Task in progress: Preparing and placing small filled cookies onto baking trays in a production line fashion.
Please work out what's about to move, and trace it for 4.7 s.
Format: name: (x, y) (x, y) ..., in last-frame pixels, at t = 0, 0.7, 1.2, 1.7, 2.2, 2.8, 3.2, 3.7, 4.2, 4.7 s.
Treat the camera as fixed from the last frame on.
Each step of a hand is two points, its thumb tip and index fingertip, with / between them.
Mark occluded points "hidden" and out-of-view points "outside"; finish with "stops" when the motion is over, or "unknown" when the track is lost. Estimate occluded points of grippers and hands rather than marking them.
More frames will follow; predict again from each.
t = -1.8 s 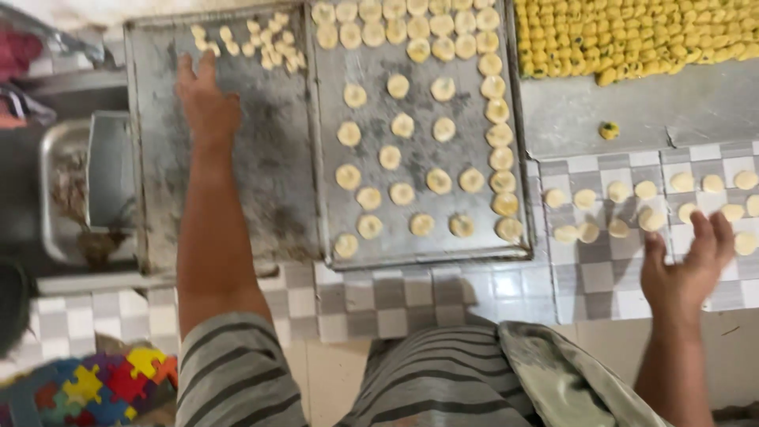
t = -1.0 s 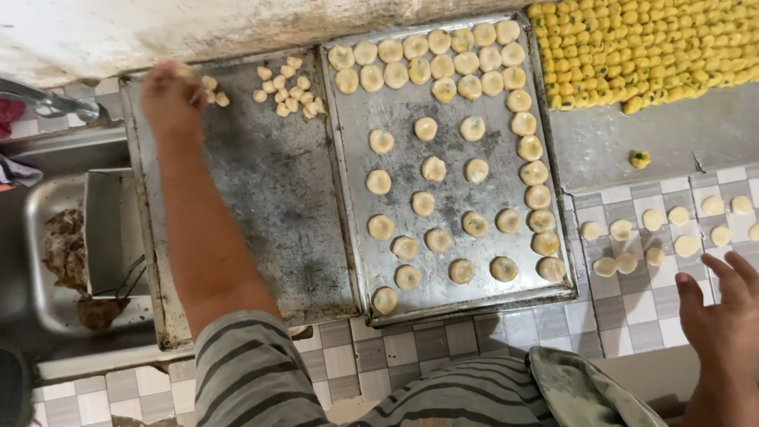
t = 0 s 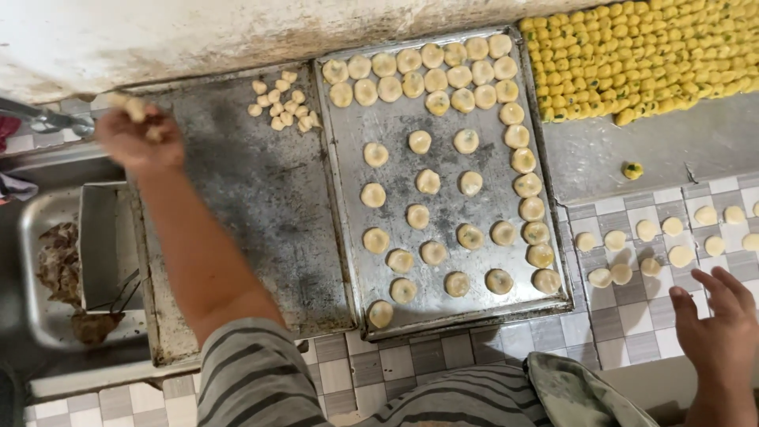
handful of small dough pieces: (134, 111) (372, 216) (583, 308) (641, 340) (746, 331) (729, 304) (703, 308) (678, 304) (713, 307) (694, 302)
pale dough piece: hidden hidden hidden (729, 260) (748, 263) outside stops
left hand: (124, 108)/(127, 105) (157, 110)/(162, 121) (579, 313)/(594, 290) (624, 327)/(632, 299) (733, 311)/(722, 306) (727, 278)/(713, 269) (704, 286)/(675, 262) (667, 283)/(652, 276) (697, 303)/(690, 297) (681, 299)/(674, 286)
right hand: (676, 293)/(695, 273) (661, 295)/(677, 277) (571, 295)/(553, 276) (747, 276)/(739, 256) (756, 242)/outside (737, 242)/(747, 197) (719, 296)/(719, 263) (701, 293)/(715, 282) (704, 250)/(694, 238) (699, 299)/(693, 284)

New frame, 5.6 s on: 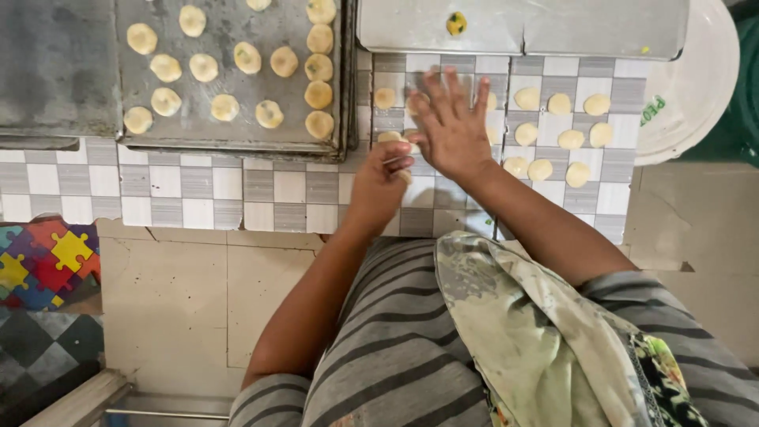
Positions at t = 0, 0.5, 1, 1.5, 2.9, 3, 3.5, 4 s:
handful of small dough pieces: hidden hidden hidden outside (414, 150) (451, 160) (521, 193) hidden
pale dough piece: hidden hidden hidden hidden (584, 168) (611, 168) (614, 173) (617, 177)
left hand: (407, 177)/(407, 153) (381, 179)/(380, 154) (137, 129)/(126, 110) outside (412, 145)/(417, 141) (446, 151)/(451, 149) (522, 194)/(526, 187) (599, 209)/(590, 205)
right hand: (407, 129)/(410, 85) (382, 113)/(393, 67) (357, 130)/(385, 80) (348, 114)/(358, 79) (576, 172)/(591, 155) (602, 171)/(617, 160) (626, 124)/(634, 91) (676, 158)/(699, 129)

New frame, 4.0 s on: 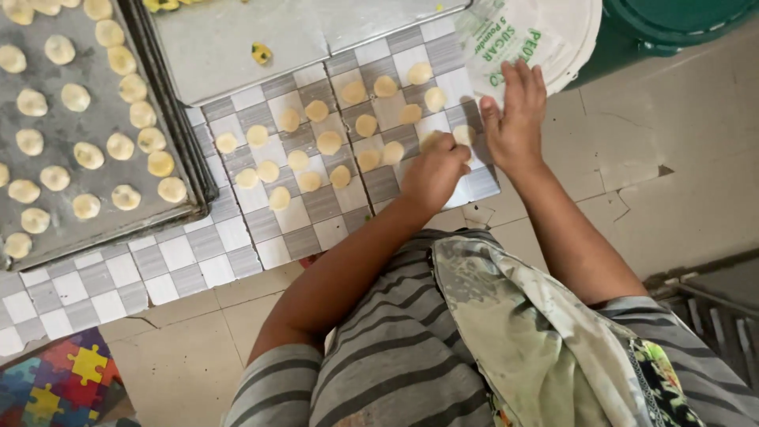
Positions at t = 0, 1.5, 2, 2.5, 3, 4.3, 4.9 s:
yellow filling ball with green flecks: (261, 53) (260, 54) (298, 65) (471, 155) hidden (464, 159) (464, 159)
left hand: (467, 169)/(457, 167) (255, 91)/(242, 55) (288, 59)/(298, 55) (443, 169)/(446, 140) (161, 155)/(133, 140) outside outside
right hand: (487, 101)/(505, 64) (439, 145)/(460, 100) (486, 169)/(496, 144) (459, 161)/(470, 146) (386, 147)/(381, 123) (129, 266)/(135, 242) (130, 267)/(137, 241)

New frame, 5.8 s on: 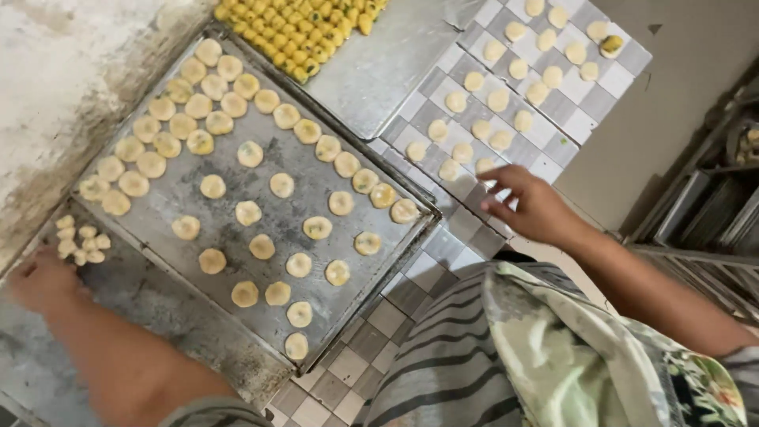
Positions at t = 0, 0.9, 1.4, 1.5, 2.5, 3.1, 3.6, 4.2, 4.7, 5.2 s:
handful of small dough pieces: hidden (512, 146) (555, 124) (566, 120) (536, 150) (512, 180) (515, 179) hidden hidden hidden
handful of small dough pieces: hidden hidden hidden hidden hidden hidden hidden hidden (58, 277) (66, 240)
pale dough piece: hidden (553, 111) (567, 96) (561, 95) stops
left hand: (38, 253)/(49, 249) (500, 137)/(501, 136) (557, 128)/(545, 128) (569, 121)/(557, 117) (550, 145)/(536, 131) (521, 176)/(509, 165) (522, 177)/(497, 172) (393, 230)/(376, 226) (130, 304)/(88, 294) (117, 248)/(94, 238)
right hand: (481, 206)/(478, 181) (563, 118)/(556, 95) (581, 86)/(570, 63) (572, 64)/(557, 32) (509, 109)/(495, 63) (480, 154)/(460, 111) (474, 154)/(459, 110) (404, 198)/(380, 170) (175, 266)/(143, 255) (113, 240)/(92, 229)

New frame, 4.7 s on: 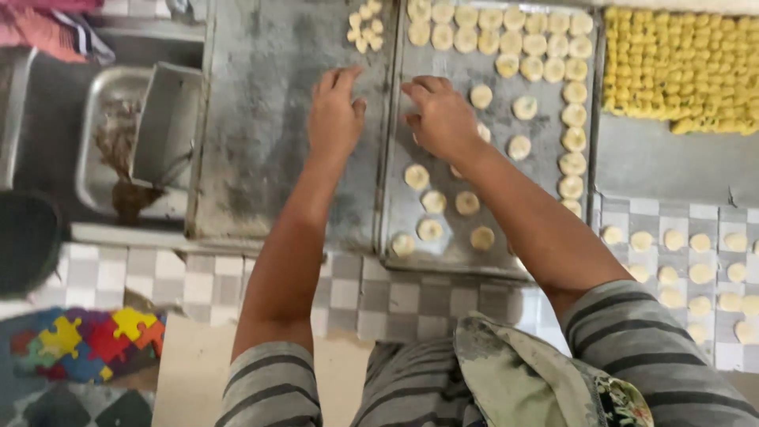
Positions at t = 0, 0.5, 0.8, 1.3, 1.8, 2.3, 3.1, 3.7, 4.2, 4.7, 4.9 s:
handful of small dough pieces: (364, 38) (356, 20) (343, 23) (452, 149) (571, 299) (636, 321) (622, 335) (720, 317) (755, 318) (693, 325) (640, 347)
pale dough piece: hidden hidden hidden hidden hidden hidden (636, 331) outside outside (739, 284) (703, 316)
left hand: (360, 103)/(360, 68) (362, 60)/(362, 38) (344, 30)/(344, 23) (441, 156)/(463, 163) (574, 311)/(573, 290) (620, 314)/(609, 297) (621, 328)/(607, 324) (694, 318)/(693, 300) (726, 304)/(711, 294) (667, 316)/(643, 297) (615, 334)/(595, 318)
right hand: (408, 116)/(405, 87) (377, 54)/(374, 33) (373, 49)/(371, 45) (457, 167)/(467, 150) (584, 321)/(595, 302) (624, 328)/(627, 328) (648, 356)/(642, 321) outside outside (738, 283)/(741, 276) (702, 316)/(700, 309)

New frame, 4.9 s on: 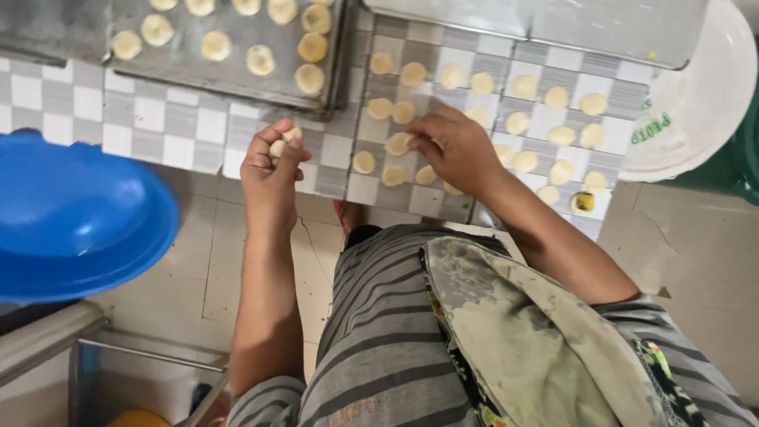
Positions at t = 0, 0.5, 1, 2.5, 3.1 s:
handful of small dough pieces: (285, 142) (277, 165) (260, 166) (189, 156) hidden
left hand: (295, 141)/(285, 126) (288, 166)/(280, 156) (275, 163)/(273, 158) (196, 167)/(201, 137) (197, 156)/(172, 126)
right hand: (411, 140)/(407, 131) (316, 156)/(323, 155) (265, 130)/(246, 94) (189, 123)/(196, 64) (164, 108)/(176, 35)

